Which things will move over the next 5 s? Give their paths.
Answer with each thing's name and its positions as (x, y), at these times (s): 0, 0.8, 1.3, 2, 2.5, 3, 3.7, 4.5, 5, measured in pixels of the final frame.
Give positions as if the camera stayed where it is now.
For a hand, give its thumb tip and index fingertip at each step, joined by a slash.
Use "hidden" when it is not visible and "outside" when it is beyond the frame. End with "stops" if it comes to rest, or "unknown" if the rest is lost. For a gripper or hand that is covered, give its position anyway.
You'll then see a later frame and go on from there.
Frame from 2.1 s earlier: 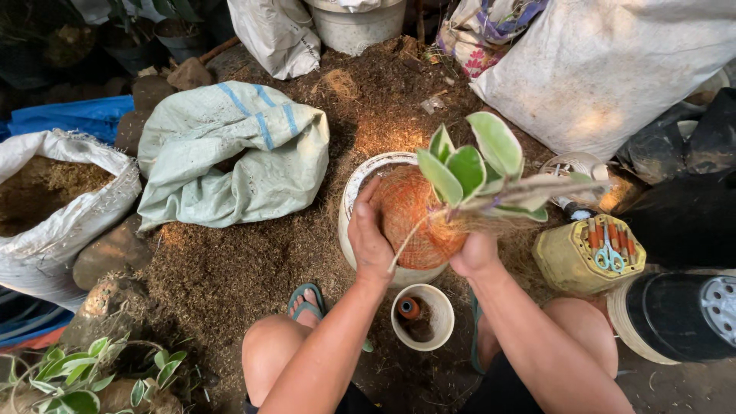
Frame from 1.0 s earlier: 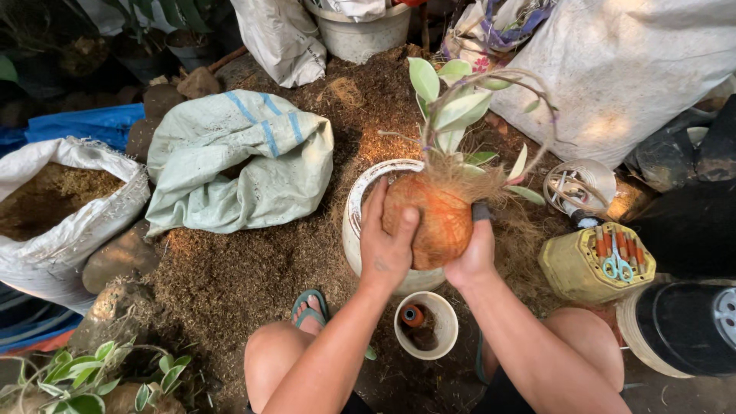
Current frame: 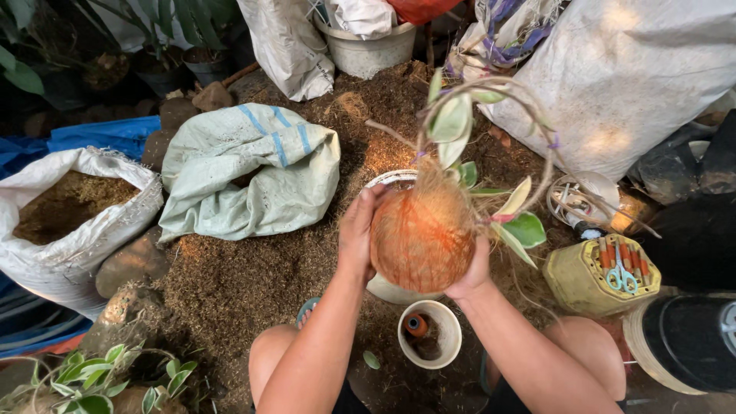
variegated plant with orange twine-wrapped root ball: (422, 239) (432, 217) (411, 225) (431, 234) (433, 239) (431, 236) (422, 234) (425, 232) (420, 228)
left hand: (364, 189)/(384, 186) (349, 198)/(385, 183) (351, 205)/(394, 187) (375, 206)/(396, 196) (425, 232)/(396, 197) (363, 232)/(376, 196) (340, 215)/(397, 193) (373, 214)/(392, 189) (402, 210)/(380, 193)
right hand: (478, 214)/(433, 203) (491, 196)/(446, 182) (424, 233)/(446, 187) (486, 221)/(465, 204) (483, 209)/(446, 196) (493, 219)/(456, 201) (447, 257)/(447, 228) (463, 228)/(461, 213) (450, 243)/(455, 221)

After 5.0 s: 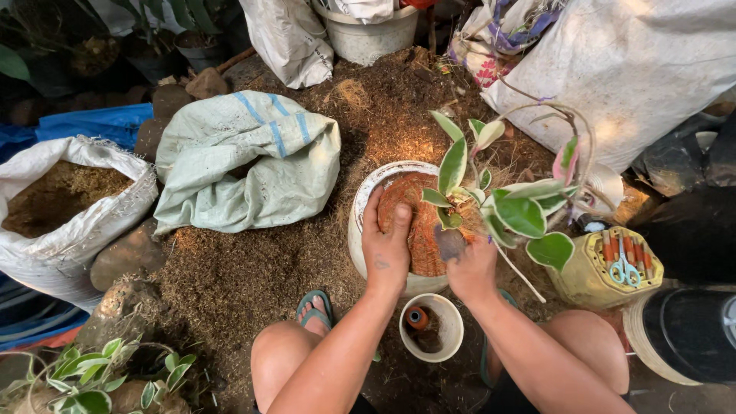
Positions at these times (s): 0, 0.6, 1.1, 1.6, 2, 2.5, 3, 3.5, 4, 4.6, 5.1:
variegated plant with orange twine-wrapped root ball: (423, 223) (436, 229) (435, 237) (438, 240) (443, 236) (418, 243) (413, 227) (427, 233) (356, 194) (383, 217) (376, 243)
left hand: (405, 204)/(382, 186) (419, 213)/(384, 180) (415, 214)/(396, 185) (398, 209)/(401, 194) (428, 241)/(415, 185) (420, 240)/(401, 210) (362, 204)/(393, 201) (376, 213)/(406, 207) (305, 193)/(340, 172) (351, 206)/(341, 185) (363, 240)/(356, 225)
right hand: (453, 238)/(458, 216) (436, 235)/(463, 197) (478, 216)/(462, 202) (478, 213)/(453, 199) (480, 211)/(463, 196) (453, 224)/(450, 204) (498, 216)/(454, 204) (495, 224)/(474, 200) (560, 205)/(558, 187) (682, 251)/(675, 239) (502, 226)/(504, 216)

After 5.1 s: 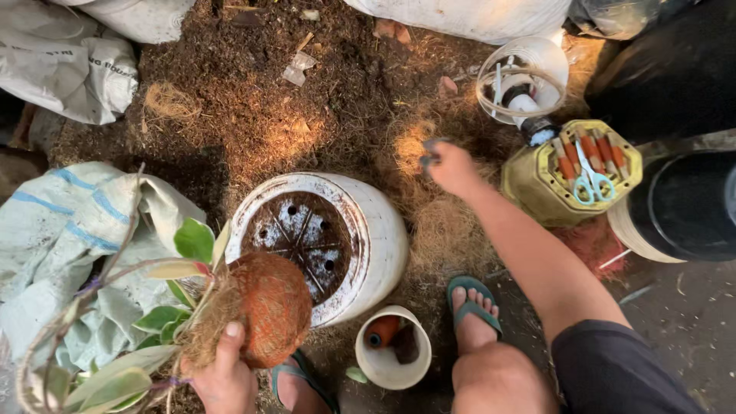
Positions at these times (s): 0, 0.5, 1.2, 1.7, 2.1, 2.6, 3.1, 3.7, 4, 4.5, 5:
variegated plant with orange twine-wrapped root ball: (260, 309) (264, 285) (257, 300) (263, 300) (260, 289) (265, 259) (264, 260) (256, 249) (256, 252) (248, 255) (247, 258)
clump of brown coconut fiber: (435, 178) (416, 118) (406, 156) (405, 163) (408, 154) (404, 177) (394, 174) (399, 154) (417, 141) (435, 175) (404, 185)
left hand: (235, 326)/(225, 301) (248, 300)/(235, 285) (228, 312)/(208, 289) (241, 318)/(218, 299) (240, 297)/(228, 286) (248, 260)/(235, 248) (266, 267)/(232, 260) (254, 265)/(217, 250) (248, 265)/(220, 253) (232, 263)/(218, 251) (231, 264)/(222, 255)
right hand: (425, 161)/(425, 146) (436, 141)/(433, 135) (424, 164)/(433, 153) (416, 182)/(423, 181) (435, 184)/(439, 178) (438, 188)/(445, 178) (444, 188)/(444, 169) (465, 162)/(471, 140) (510, 143)/(531, 115) (512, 141)/(500, 136) (437, 205)/(444, 200)

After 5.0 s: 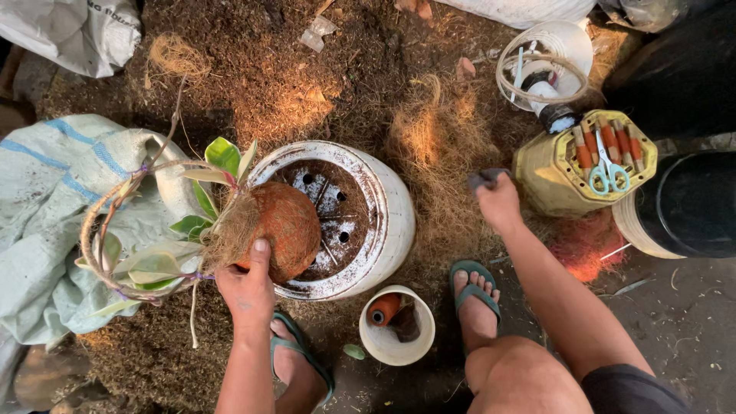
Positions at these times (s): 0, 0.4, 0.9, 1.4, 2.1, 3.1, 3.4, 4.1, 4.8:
clump of brown coconut fiber: (446, 161) (441, 155) (444, 159) (452, 151) (453, 151) (441, 165) (434, 167) (447, 175) (441, 183)
left hand: (261, 239)/(250, 228) (264, 239)/(249, 227) (260, 236)/(241, 226) (242, 254)/(220, 238) (370, 341)/(316, 317) (423, 165)/(408, 154) (413, 166)/(404, 155) (414, 189)/(406, 170) (412, 193)/(414, 202)
right hand: (472, 181)/(479, 175) (435, 209)/(448, 190) (463, 193)/(473, 182) (495, 179)/(495, 163) (462, 211)/(475, 192) (514, 183)/(507, 183) (476, 203)/(470, 187) (499, 211)/(471, 189) (464, 205)/(458, 174)

